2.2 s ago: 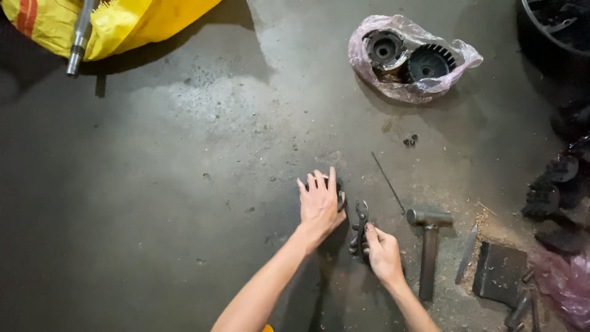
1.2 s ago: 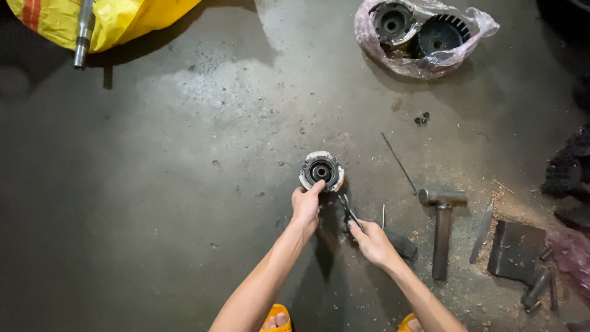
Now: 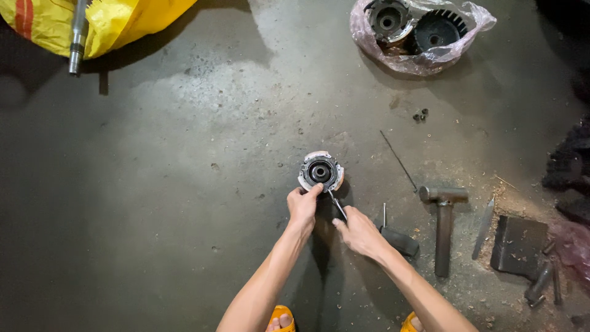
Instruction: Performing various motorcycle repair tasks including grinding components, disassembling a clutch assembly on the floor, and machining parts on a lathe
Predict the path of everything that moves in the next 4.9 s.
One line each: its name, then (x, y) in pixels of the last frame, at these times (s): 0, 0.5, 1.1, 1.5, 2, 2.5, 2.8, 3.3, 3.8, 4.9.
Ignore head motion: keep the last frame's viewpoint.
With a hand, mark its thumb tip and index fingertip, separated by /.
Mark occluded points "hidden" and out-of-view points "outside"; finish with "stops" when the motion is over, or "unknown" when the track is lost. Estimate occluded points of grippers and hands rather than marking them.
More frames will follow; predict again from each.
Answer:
dark-handled pliers: (338, 207) (339, 207) (339, 207) (338, 208) (337, 208) (339, 207) (337, 215) (340, 240) (341, 208) (327, 190)
left hand: (325, 185)/(317, 191) (299, 187)/(296, 188) (281, 166)/(277, 165) (317, 183)/(318, 180) (323, 186)/(320, 184) (322, 198)/(323, 189) (314, 193)/(318, 191) (296, 132)/(297, 125) (308, 158)/(306, 154) (315, 185)/(316, 183)
right hand: (336, 223)/(341, 220) (338, 218)/(341, 222) (339, 220)/(340, 220) (337, 218)/(340, 223) (335, 217)/(339, 222) (337, 215)/(340, 219) (334, 227)/(340, 237) (344, 247)/(335, 254) (346, 214)/(334, 221) (329, 201)/(342, 219)

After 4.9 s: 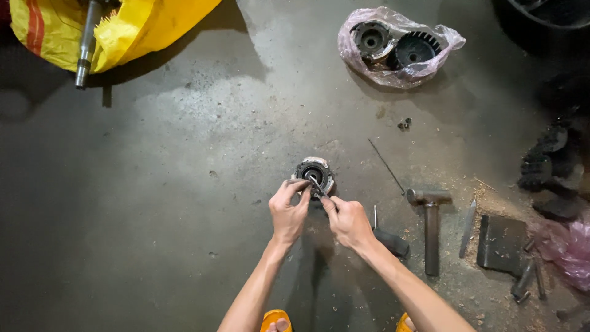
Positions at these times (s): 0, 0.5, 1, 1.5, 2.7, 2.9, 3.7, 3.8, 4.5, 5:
dark-handled pliers: (321, 192) (318, 192) (354, 201) (363, 206) (337, 207) stops
left hand: (309, 186)/(310, 184) (308, 184)/(307, 182) (267, 186)/(265, 182) (306, 205)/(319, 163) (321, 185)/(316, 192) (317, 190)/(315, 195) (266, 190)/(260, 185) (266, 190)/(259, 186) (324, 188)/(320, 189) (322, 200)/(321, 190)
right hand: (322, 201)/(335, 219) (321, 201)/(331, 219) (356, 204)/(353, 219) (367, 211)/(361, 220) (329, 222)/(338, 227) (332, 216)/(334, 227) (334, 218)/(337, 226) stops

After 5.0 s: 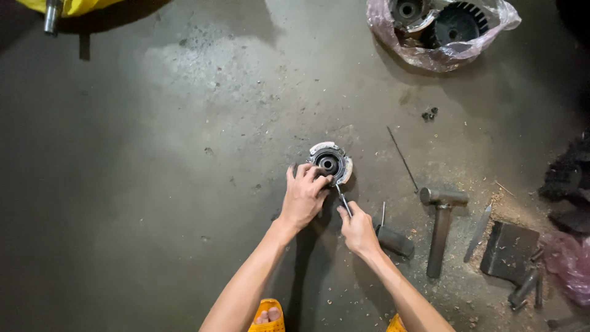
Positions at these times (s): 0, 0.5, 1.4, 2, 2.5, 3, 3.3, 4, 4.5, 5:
dark-handled pliers: (344, 202) (357, 210) (358, 190) (350, 192) (351, 187) (353, 196) (351, 191) (352, 194) (350, 181) (395, 204)
left hand: (330, 192)/(330, 181) (322, 186)/(326, 179) (315, 185)/(324, 181) (316, 186)/(325, 181) (316, 186)/(325, 181) (316, 185)/(325, 181) (317, 185)/(325, 181) (320, 187)/(325, 183) (310, 189)/(308, 181) (347, 185)/(313, 146)
right hand: (340, 210)/(344, 218) (350, 207)/(353, 213) (351, 181)/(362, 190) (348, 183)/(357, 201) (349, 185)/(360, 196) (349, 182)/(359, 196) (343, 183)/(355, 193) (347, 190)/(356, 197) (356, 193)/(357, 191) (383, 204)/(385, 193)

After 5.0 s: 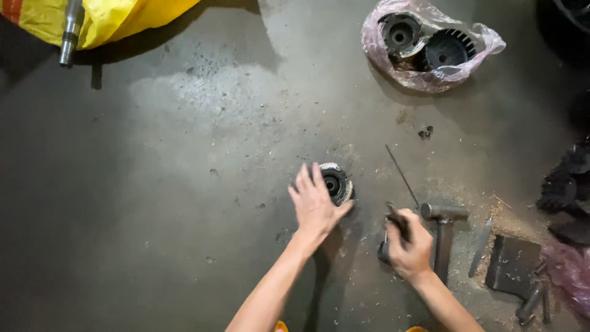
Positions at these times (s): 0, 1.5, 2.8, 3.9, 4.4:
clutch assembly with three pale shoes: (331, 185) (315, 183) (321, 187) (327, 183) (323, 182)
dark-handled pliers: (398, 221) (349, 218) (332, 206) (349, 221) (355, 212)
left hand: (350, 203)/(316, 165) (304, 203)/(314, 201) (309, 205)/(308, 201) (319, 204)/(323, 198) (313, 200)/(321, 200)
right hand: (386, 222)/(388, 211) (344, 204)/(353, 217) (338, 216)/(341, 216) (349, 205)/(357, 214) (338, 213)/(349, 220)

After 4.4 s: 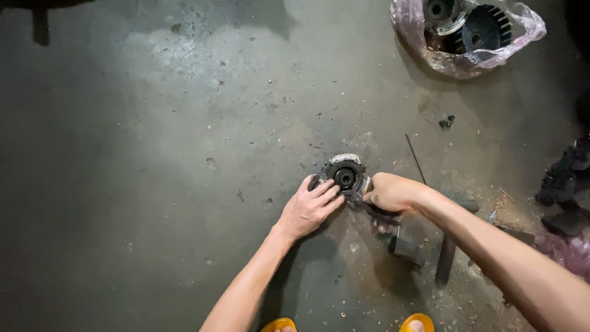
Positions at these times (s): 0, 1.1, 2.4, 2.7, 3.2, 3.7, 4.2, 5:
clutch assembly with three pale shoes: (345, 178) (344, 178) (345, 173) (342, 169) (344, 171) (362, 130) (370, 121) (370, 121)
dark-handled pliers: (376, 210) (370, 209) (390, 206) (379, 200) (378, 246) (446, 252) (408, 152) (486, 246)
long thin metal rod: (417, 161) (417, 161) (417, 161) (417, 161) (417, 161) (417, 161) (408, 155) (492, 228)
left hand: (334, 198)/(341, 198) (335, 201)/(341, 198) (323, 199)/(348, 152) (331, 198)/(324, 155) (329, 198)/(327, 157) (355, 163)/(347, 121) (343, 128)/(328, 101) (318, 161)/(309, 146)
right hand: (359, 211)/(367, 218) (365, 201)/(379, 221) (392, 216)/(388, 213) (378, 205)/(375, 197) (375, 250)/(374, 239) (434, 250)/(435, 245) (411, 172)/(417, 167) (473, 251)/(476, 248)

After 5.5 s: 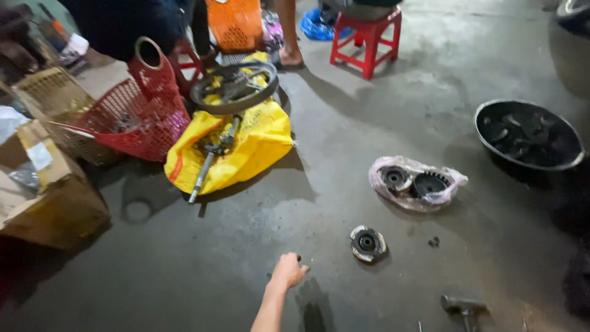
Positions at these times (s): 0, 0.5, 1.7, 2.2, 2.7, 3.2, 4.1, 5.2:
clutch assembly with dark hub and coppery side: (394, 179) (394, 179) (394, 179) (394, 179) (394, 179) (394, 179) (389, 180) (476, 195)
left hand: (305, 269)/(297, 260) (314, 265)/(307, 260) (317, 269)/(308, 262) (326, 269)/(318, 263) (360, 265)/(353, 253) (365, 263)/(357, 228) (360, 255)/(359, 235) (359, 246)/(357, 230)

